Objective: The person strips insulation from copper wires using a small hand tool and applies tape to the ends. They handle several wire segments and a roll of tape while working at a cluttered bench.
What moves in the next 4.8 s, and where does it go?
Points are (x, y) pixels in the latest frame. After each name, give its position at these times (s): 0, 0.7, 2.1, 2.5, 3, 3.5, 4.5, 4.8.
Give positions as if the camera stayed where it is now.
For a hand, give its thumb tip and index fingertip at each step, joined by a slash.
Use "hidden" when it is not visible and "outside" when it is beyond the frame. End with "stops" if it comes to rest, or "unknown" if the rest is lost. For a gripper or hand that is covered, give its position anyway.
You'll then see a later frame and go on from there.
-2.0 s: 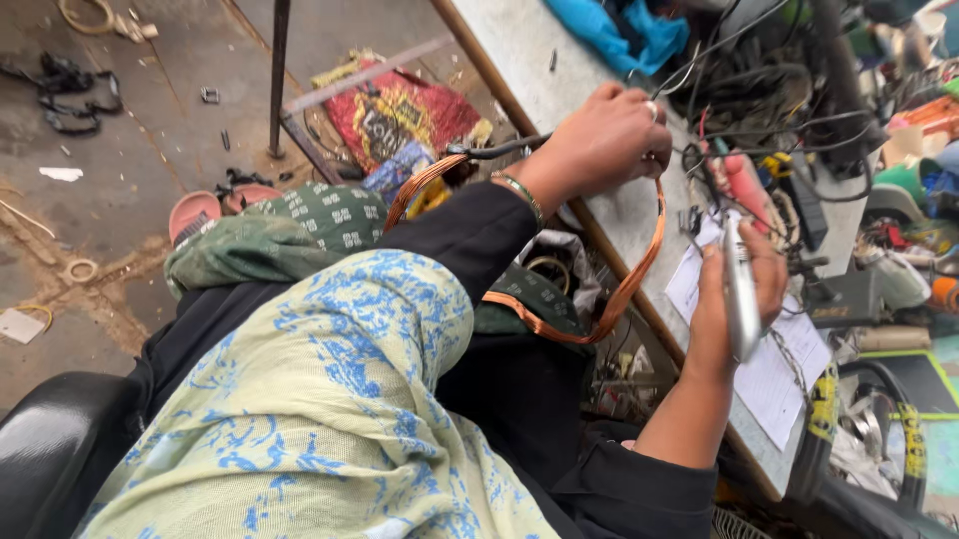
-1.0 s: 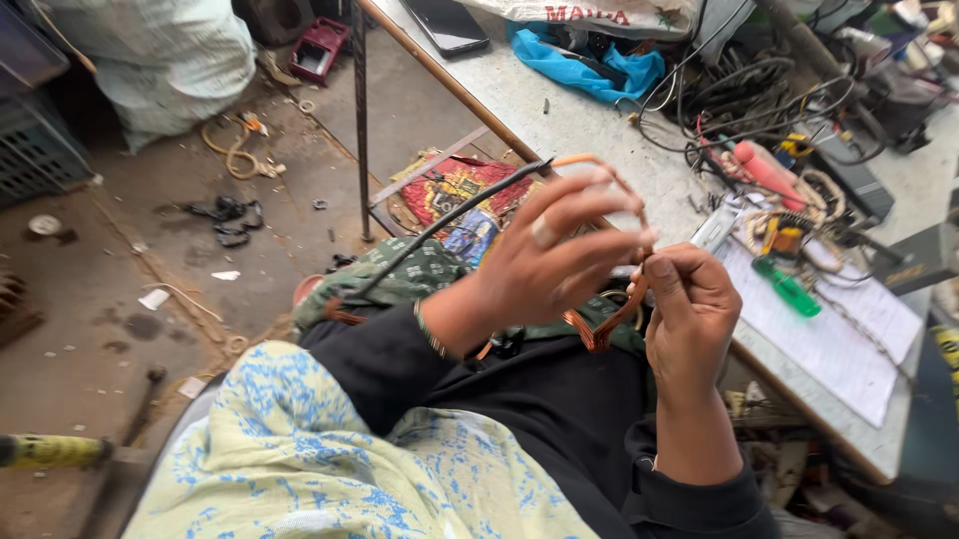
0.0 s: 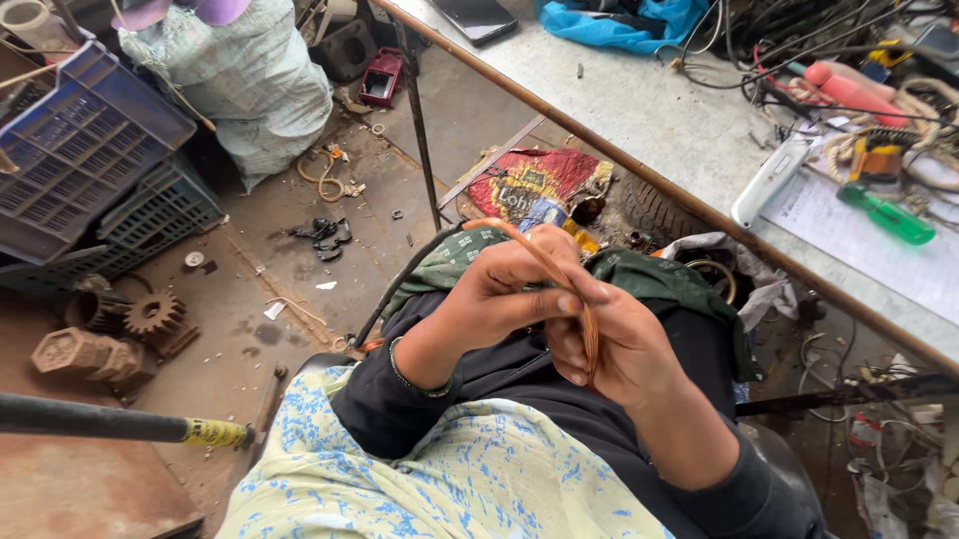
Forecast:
copper wire bundle with black insulation: (569, 284) (575, 261) (626, 218) (522, 163) (596, 225) (680, 280) (678, 216) (703, 158)
left hand: (577, 308)/(593, 297) (559, 249)/(580, 220) (541, 180)/(569, 190) (473, 30)/(508, 18) (593, 105)/(612, 81) (626, 269)/(608, 236) (623, 217)/(613, 198) (656, 124)/(678, 118)
right hand: (583, 295)/(559, 305) (665, 234)/(672, 235) (615, 270)/(668, 169) (635, 223)/(666, 171) (614, 298)/(568, 274) (730, 314)/(712, 273) (703, 261)/(714, 241) (719, 226)/(734, 206)

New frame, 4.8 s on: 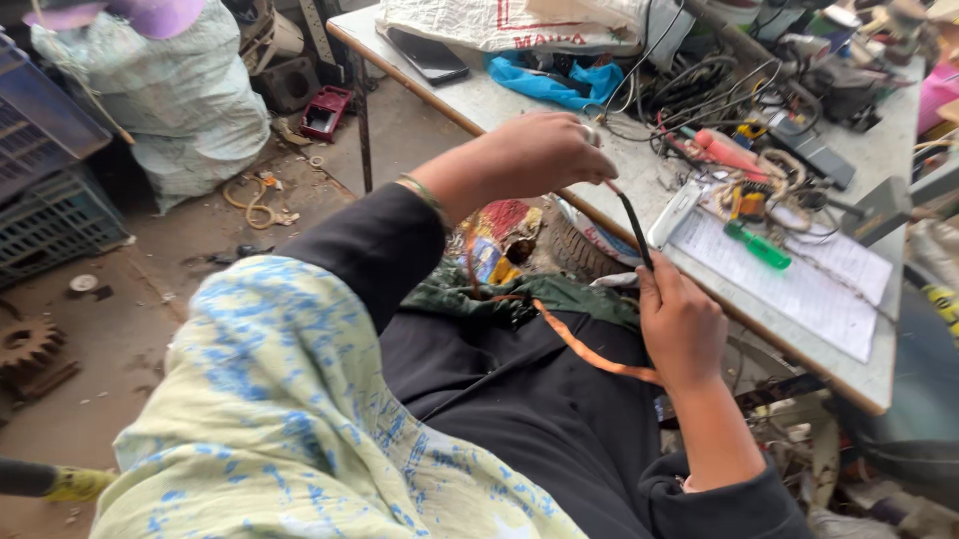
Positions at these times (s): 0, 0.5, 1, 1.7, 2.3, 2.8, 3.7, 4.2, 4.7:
copper wire bundle with black insulation: (629, 213) (608, 181) (593, 166) (595, 167) (594, 156) (594, 154) (552, 314) (656, 209) (629, 187)
silver utility knife: (673, 214) (673, 214) (673, 214) (643, 214) (792, 197) (787, 206) (858, 233) (839, 272) (707, 226)
left hand: (593, 180)/(611, 177) (577, 149)/(597, 145) (570, 149)/(580, 139) (561, 132)/(583, 127) (562, 125)/(580, 113) (574, 125)/(580, 117) (560, 245)/(540, 230) (637, 162)/(620, 173) (625, 162)/(635, 149)
right hand: (641, 272)/(653, 257) (682, 249)/(687, 224) (675, 244)/(664, 207) (666, 233)/(661, 198) (782, 217)/(790, 204) (760, 205)/(779, 192) (830, 237)/(837, 206) (800, 257)/(800, 222) (683, 222)/(686, 199)

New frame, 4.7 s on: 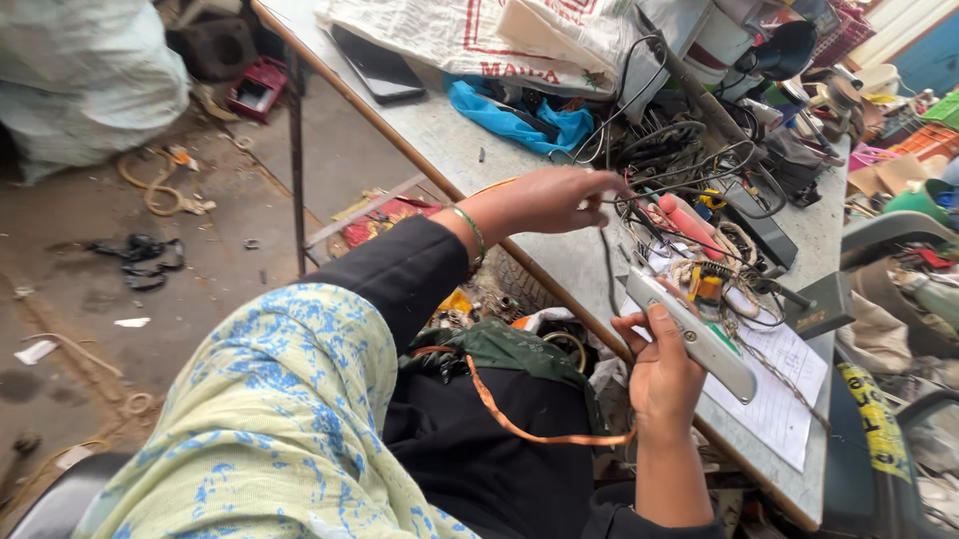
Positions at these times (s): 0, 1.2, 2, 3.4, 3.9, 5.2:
silver utility knife: (689, 334) (655, 269) (644, 263) (657, 268) (675, 288) (652, 251)
left hand: (605, 226)/(616, 211) (581, 222)/(580, 222) (579, 232)/(581, 227) (577, 232)/(585, 222) (578, 231)/(586, 222) (596, 200)/(562, 153)
right hand: (661, 312)/(665, 283) (611, 245)/(623, 229) (593, 245)/(604, 226) (603, 246)/(610, 239) (618, 260)/(623, 248) (589, 240)/(600, 235)

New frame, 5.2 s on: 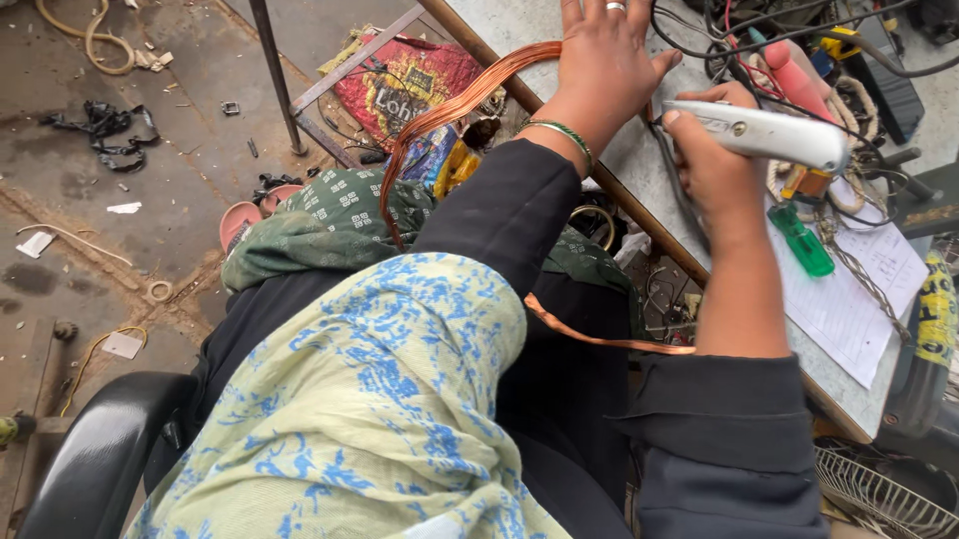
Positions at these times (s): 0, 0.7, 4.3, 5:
copper wire bundle with black insulation: (661, 138) (662, 150) hidden (685, 149)
silver utility knife: (754, 133) (765, 140) (714, 175) (714, 189)
right hand: (671, 119)/(685, 110) (675, 125)/(687, 118) (668, 149)/(688, 130) (666, 158)/(687, 139)

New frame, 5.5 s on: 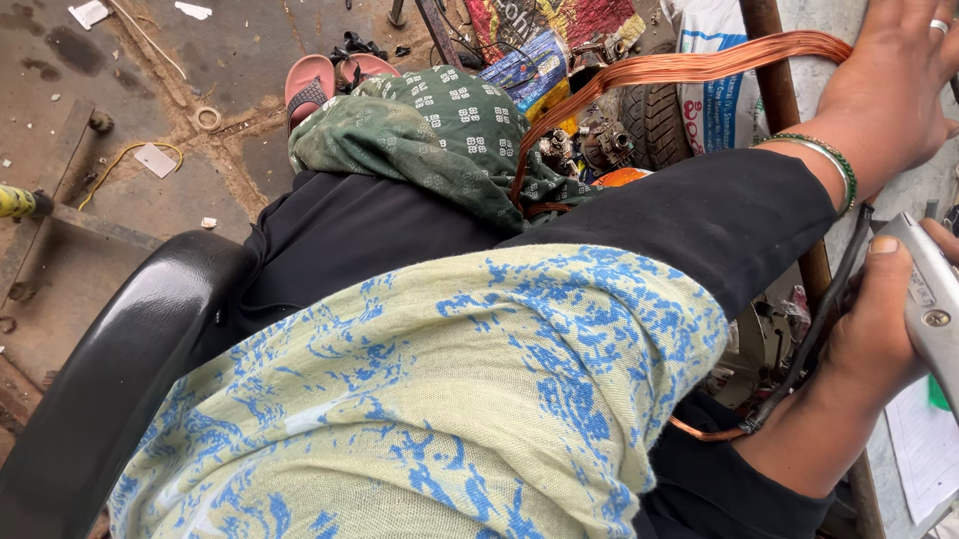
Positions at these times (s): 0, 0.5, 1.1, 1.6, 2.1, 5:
copper wire bundle with black insulation: (863, 225) (857, 191) (856, 211) (855, 211) (846, 210) hidden
silver utility knife: (929, 299) (948, 320) outside outside (950, 233) (948, 236)
left hand: (955, 109)/(947, 14) outside/(939, 5) (946, 107)/outside (939, 110)/outside (931, 102)/outside unknown
right hand: (887, 248)/(924, 229) (905, 270)/(928, 255) (914, 215)/(939, 208) (913, 211)/(934, 205) (890, 218)/(910, 206) (896, 202)/(926, 201)

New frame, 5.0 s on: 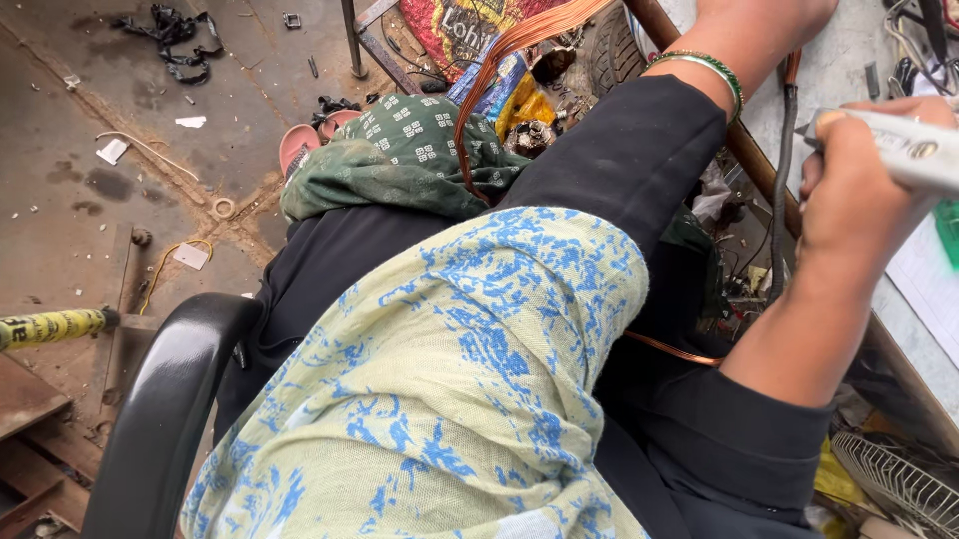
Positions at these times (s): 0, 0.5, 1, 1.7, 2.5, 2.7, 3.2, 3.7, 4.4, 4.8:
copper wire bundle with black insulation: hidden (827, 84) (809, 146) (868, 256) (753, 325) (743, 313) (745, 281) (748, 275) (727, 280) (697, 260)
silver utility knife: (896, 147) (933, 202) (866, 194) outside stops
right hand: (835, 127)/(863, 120) (877, 155)/(900, 153) (895, 153)/(914, 132) (875, 270)/(847, 263) (785, 330)/(758, 323) (797, 329)/(746, 312) (732, 321)/(715, 296) (731, 298)/(735, 291) (729, 302)/(742, 290) (711, 288)/(714, 281)

